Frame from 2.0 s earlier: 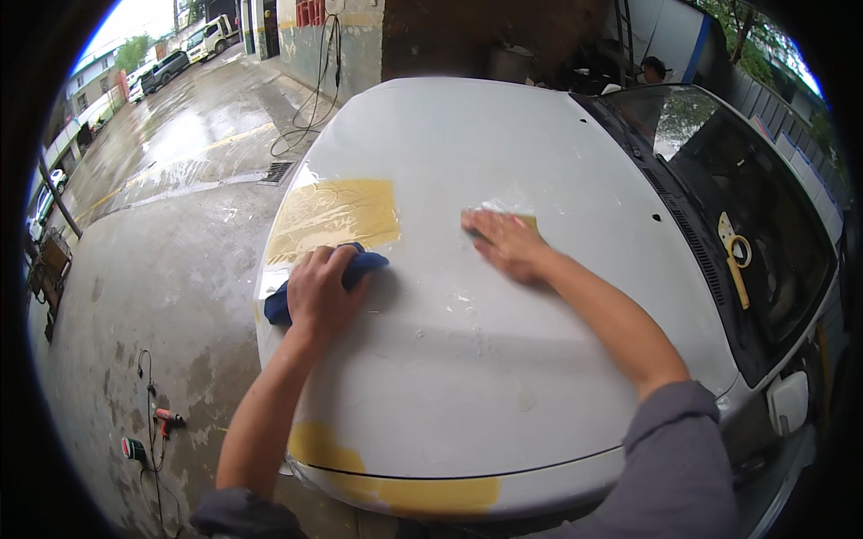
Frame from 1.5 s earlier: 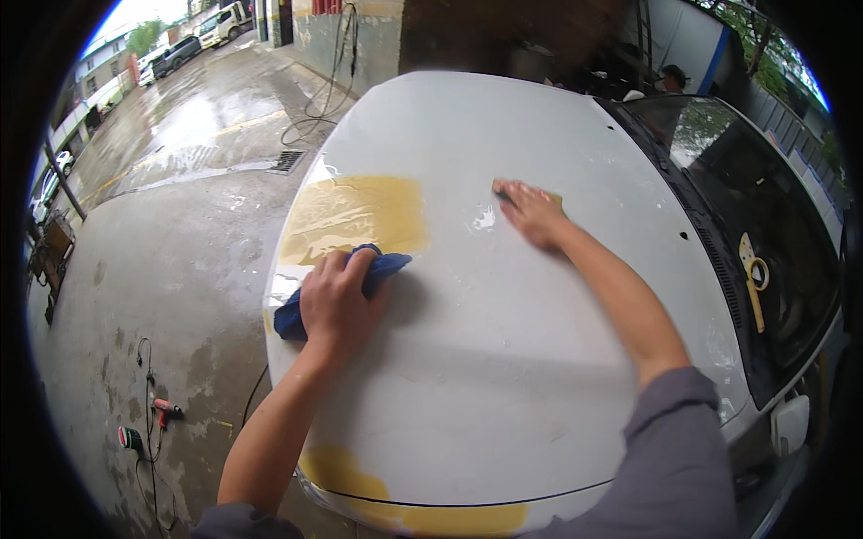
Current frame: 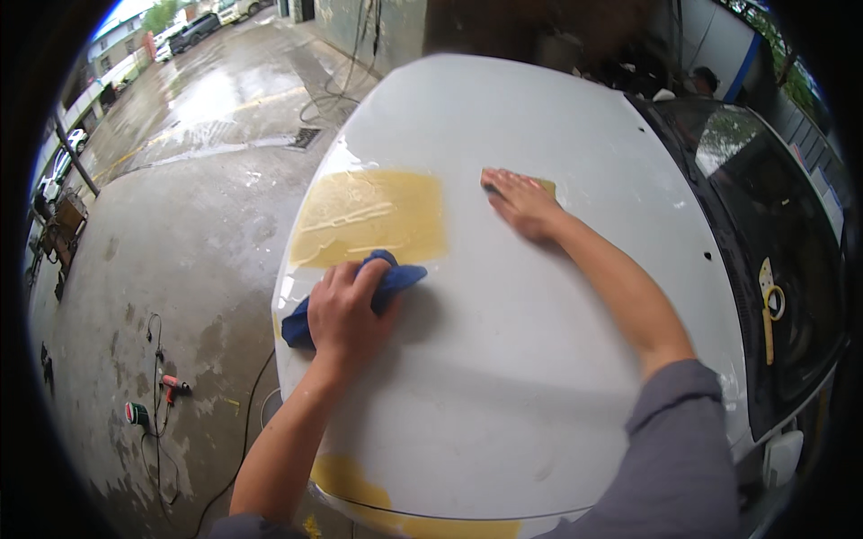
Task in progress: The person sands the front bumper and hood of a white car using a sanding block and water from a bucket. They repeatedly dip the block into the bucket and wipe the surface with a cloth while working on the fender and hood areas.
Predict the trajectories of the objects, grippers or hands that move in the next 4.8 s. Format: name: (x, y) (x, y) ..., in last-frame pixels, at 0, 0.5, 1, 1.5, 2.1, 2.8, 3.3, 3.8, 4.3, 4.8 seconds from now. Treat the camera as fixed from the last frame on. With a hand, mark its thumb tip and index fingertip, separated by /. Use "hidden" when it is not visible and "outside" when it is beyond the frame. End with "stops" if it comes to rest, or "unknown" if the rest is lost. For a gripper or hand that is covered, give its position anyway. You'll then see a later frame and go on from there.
sanding block with yellow sandpaper: (519, 187) (552, 185) (573, 180) (575, 162) (532, 189) (558, 320) (573, 347) (573, 326) (542, 341) (507, 336)
right hand: (491, 210)/(486, 185) (530, 203)/(524, 181) (547, 191)/(544, 173) (547, 169)/(547, 152) (507, 200)/(504, 178) (544, 339)/(522, 303) (562, 372)/(541, 333) (561, 354)/(547, 312) (520, 379)/(508, 333) (485, 378)/(480, 329)

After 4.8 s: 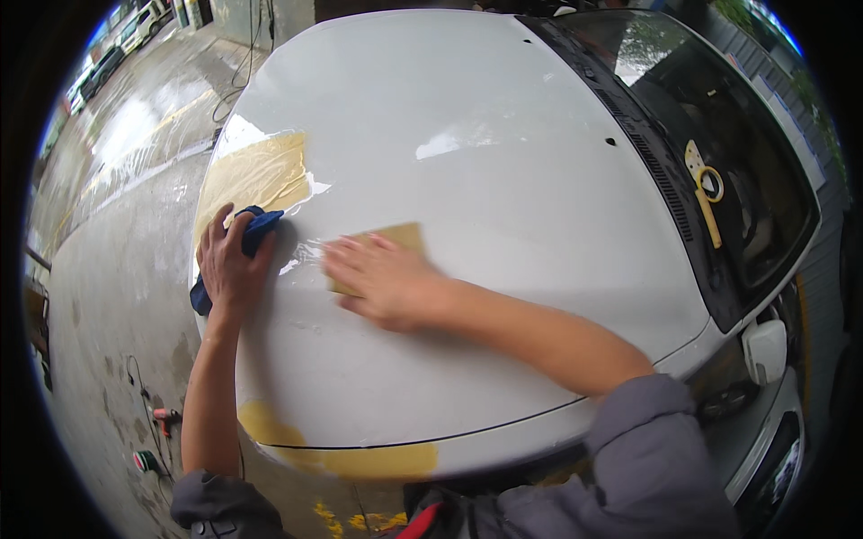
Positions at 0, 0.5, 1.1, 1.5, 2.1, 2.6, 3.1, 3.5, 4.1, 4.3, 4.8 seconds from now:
blue cloth: (237, 253) (277, 212) (518, 183) (275, 237) (258, 248) (257, 246) (253, 250) (276, 229) (251, 254) (276, 230) (281, 227)
sanding block with yellow sandpaper: (375, 257) (386, 257) (530, 273) (515, 252) (491, 220) (483, 199) (446, 206) (469, 107) (429, 169) (479, 85) (465, 80)
left hand: (268, 239)/(251, 215) (311, 203)/(303, 181) (557, 191)/(549, 171) (308, 235)/(299, 205) (287, 247)/(277, 219) (286, 247)/(277, 218) (287, 249)/(275, 221) (306, 233)/(295, 204) (287, 250)/(275, 222) (305, 233)/(296, 205) (313, 226)/(305, 198)
right hand: (361, 303)/(349, 258) (360, 302)/(348, 256) (503, 299)/(488, 263) (500, 281)/(472, 244) (482, 251)/(454, 217) (466, 216)/(446, 183) (433, 224)/(412, 190) (435, 120)/(436, 100) (416, 183)/(402, 154) (443, 97)/(444, 82) (431, 83)/(437, 69)

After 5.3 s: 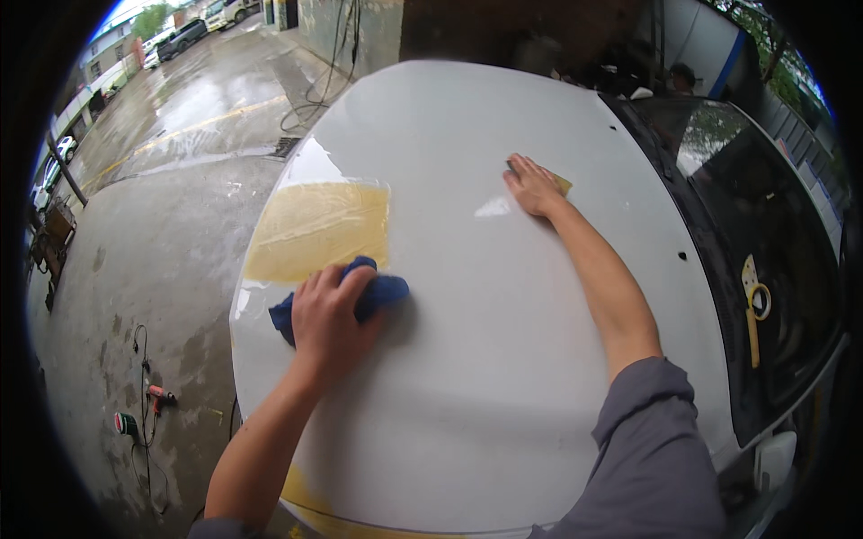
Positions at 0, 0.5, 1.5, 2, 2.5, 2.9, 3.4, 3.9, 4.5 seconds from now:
blue cloth: (337, 299) (329, 302) (306, 313) (309, 308) (310, 309) (305, 312) stops
sanding block with yellow sandpaper: (538, 178) (536, 191) (531, 215) (552, 260) (541, 230) (541, 276) (535, 294) (502, 259) (504, 282)
left hand: (367, 308)/(362, 277) (365, 311)/(361, 278) (339, 316)/(335, 285) (346, 314)/(338, 284) (345, 311)/(338, 282) (341, 317)/(331, 287) stops
right hand: (496, 187)/(499, 172) (514, 196)/(514, 177) (510, 211)/(503, 197) (534, 264)/(524, 245) (525, 240)/(515, 222) (526, 290)/(509, 257) (516, 312)/(499, 277) (492, 279)/(476, 247) (488, 299)/(472, 263)

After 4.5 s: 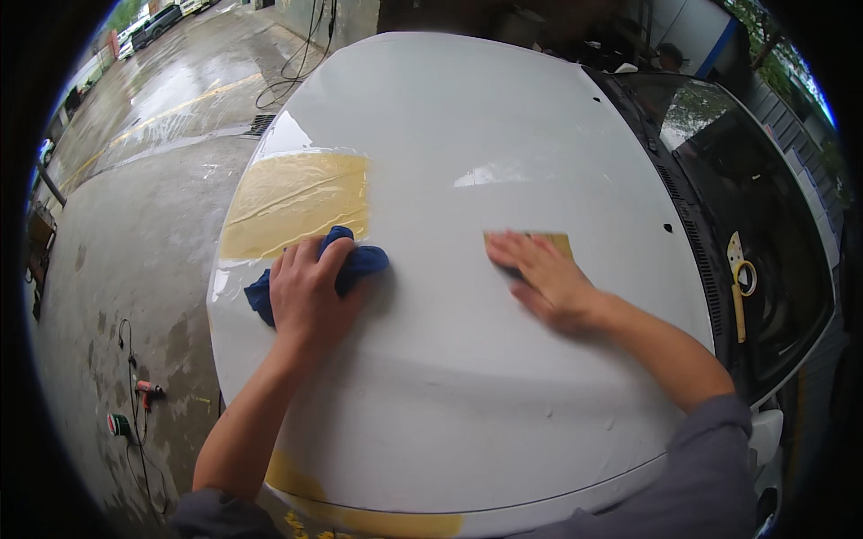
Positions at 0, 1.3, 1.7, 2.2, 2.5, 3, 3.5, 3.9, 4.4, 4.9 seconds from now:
blue cloth: (316, 274) (334, 268) (321, 270) (319, 273) (355, 256) (364, 251) (635, 289) (687, 324) (458, 318) (432, 307)
sanding block with yellow sandpaper: (529, 253) (561, 166) (550, 274) (551, 253) (580, 151) (601, 215) (591, 320) (631, 366) stops
left hand: (360, 279)/(352, 246) (372, 277)/(366, 243) (360, 280)/(353, 247) (359, 278)/(355, 247) (386, 270)/(387, 235) (401, 259)/(393, 229) (666, 306)/(662, 285) (704, 342)/(703, 330) (505, 302)/(498, 282) (481, 295)/(473, 273)
right hand: (511, 269)/(497, 231) (543, 169)/(538, 153) (538, 296)/(517, 261) (536, 259)/(523, 230) (548, 151)/(548, 136) (561, 234)/(556, 212) (571, 328)/(561, 299) (622, 375)/(611, 346) (612, 399)/(595, 365) (614, 397)/(598, 360)

